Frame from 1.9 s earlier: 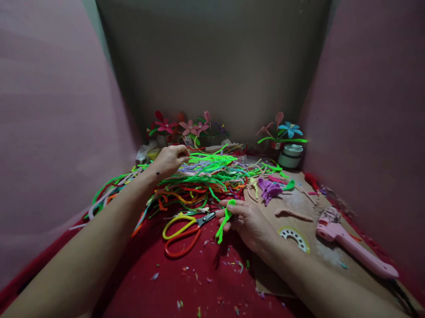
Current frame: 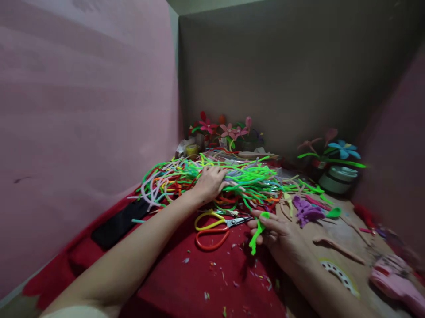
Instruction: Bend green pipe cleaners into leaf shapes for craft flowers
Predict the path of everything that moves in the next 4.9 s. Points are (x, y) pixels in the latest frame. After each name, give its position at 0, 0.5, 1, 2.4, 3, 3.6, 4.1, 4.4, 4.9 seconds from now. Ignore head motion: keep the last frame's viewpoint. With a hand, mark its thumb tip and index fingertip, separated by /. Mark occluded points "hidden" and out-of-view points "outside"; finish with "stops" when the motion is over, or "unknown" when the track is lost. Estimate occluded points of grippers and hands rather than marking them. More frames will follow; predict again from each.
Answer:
green pipe cleaner leaf: (259, 230) (289, 209) (291, 205) (335, 199) stops
bunch of multicolored pipe cleaners: (226, 178) (223, 179) (224, 180) (222, 181) (214, 176) (212, 167) stops
left hand: (229, 180)/(228, 173) (226, 190)/(222, 191) (227, 190)/(222, 190) (225, 186)/(227, 182) (205, 164)/(208, 160) (198, 166)/(206, 166) (214, 186)/(220, 191) (216, 184)/(217, 180) (220, 192)/(221, 190)
right hand: (258, 217)/(252, 212) (291, 193)/(289, 194) (289, 202)/(296, 196) (334, 184)/(336, 185) (236, 182)/(232, 163) (239, 168)/(239, 170) stops

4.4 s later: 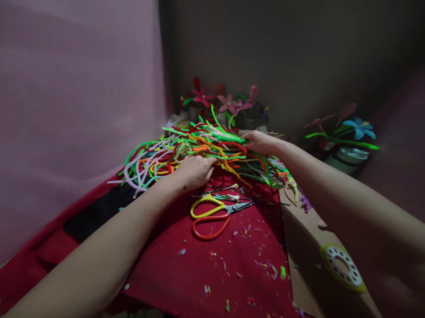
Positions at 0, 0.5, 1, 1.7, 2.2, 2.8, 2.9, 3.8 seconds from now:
long green pipe cleaner: hidden hidden (244, 205) (274, 160) (336, 171) (353, 166) (354, 166) (292, 189)
bunch of multicolored pipe cleaners: (209, 148) (209, 148) (211, 151) (221, 157) stops
left hand: (213, 167)/(215, 163) (218, 176)/(219, 174) (218, 185)/(216, 188) (230, 173)/(223, 179) (228, 187)/(219, 193) (227, 190)/(218, 195) (226, 191)/(217, 195) unknown
right hand: (239, 150)/(238, 149) (240, 150)/(238, 150) (239, 154)/(239, 153) (242, 166)/(233, 164) (326, 156)/(332, 168) (324, 179)/(340, 182) (324, 178)/(341, 182) (310, 174)/(305, 175)

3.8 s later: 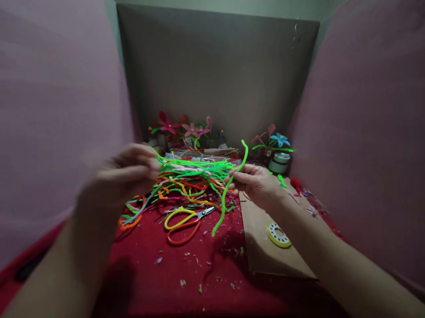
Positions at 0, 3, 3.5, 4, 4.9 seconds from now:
long green pipe cleaner: (228, 185) (222, 224) (221, 223) (217, 215) (230, 196)
right hand: (234, 174)/(234, 175) (230, 199)/(227, 199) (232, 198)/(229, 197) (230, 198)/(232, 198) (236, 187)/(230, 192)

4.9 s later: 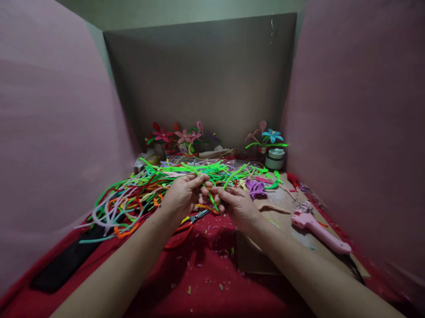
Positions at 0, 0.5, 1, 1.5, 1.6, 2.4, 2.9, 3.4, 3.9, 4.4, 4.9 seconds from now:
long green pipe cleaner: (214, 200) (214, 199) (209, 199) (208, 197) (208, 197) (201, 197) (203, 198) (203, 199) (202, 191) (204, 188) (206, 188)
left hand: (208, 179)/(210, 182) (221, 187)/(220, 187) (210, 182)/(209, 194) (206, 177)/(208, 185) (206, 178)/(208, 185) (200, 178)/(201, 185) (205, 183)/(204, 190) (205, 185)/(205, 193) (213, 198)/(206, 207) (215, 200)/(207, 208) (215, 200)/(212, 205)
right hand: (218, 190)/(214, 196) (213, 205)/(215, 213) (210, 209)/(216, 218) (214, 200)/(207, 208) (212, 203)/(208, 209) (206, 213)/(204, 216) (205, 219)/(204, 219) (204, 219)/(205, 226) (210, 209)/(207, 215) (209, 210)/(207, 217) (209, 211)/(212, 216)

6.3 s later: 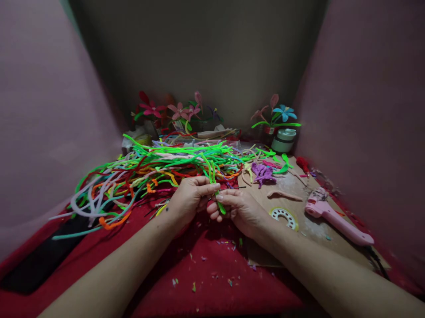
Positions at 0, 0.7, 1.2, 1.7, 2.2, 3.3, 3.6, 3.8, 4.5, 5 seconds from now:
long green pipe cleaner: (215, 185) (218, 186) (221, 187) (223, 189) (210, 200) (221, 188) (220, 188) (216, 189) (215, 190) (219, 202)
left hand: (221, 186)/(210, 193) (220, 184)/(212, 196) (220, 186)/(221, 186) (216, 192)/(221, 195) (213, 205)/(209, 209) (221, 197)/(213, 204) (220, 194)/(213, 201) (216, 187)/(210, 195) (213, 188)/(208, 194) (216, 193)/(214, 201)
right hand: (217, 199)/(214, 202) (219, 195)/(217, 198) (222, 194)/(220, 196) (223, 199)/(224, 203) (221, 208)/(222, 216) (220, 203)/(222, 213) (219, 200)/(218, 209) (218, 198)/(217, 206) (217, 201)/(217, 207) (220, 197)/(219, 205)

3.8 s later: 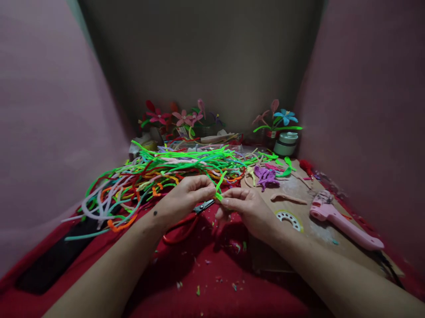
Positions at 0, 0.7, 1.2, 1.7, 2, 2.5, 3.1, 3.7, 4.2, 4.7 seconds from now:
long green pipe cleaner: (219, 192) (218, 192) (222, 205) (222, 208) (221, 208) (220, 210) (225, 206) (224, 206) (214, 202) (214, 208)
left hand: (218, 189)/(213, 197) (216, 191)/(211, 196) (219, 196)/(217, 203) (220, 194)/(217, 200) (218, 197)/(216, 204) (218, 193)/(215, 200) (224, 193)/(223, 202) (221, 197)/(220, 204) (212, 187)/(206, 198) (215, 188)/(207, 198)
right hand: (221, 200)/(220, 208) (219, 203)/(220, 209) (223, 200)/(222, 208) (219, 204)/(223, 210) (220, 205)/(224, 214) (216, 206)/(214, 211) (216, 205)/(219, 214) (220, 211)/(221, 220) (216, 211)/(218, 223) (216, 203)/(215, 210)

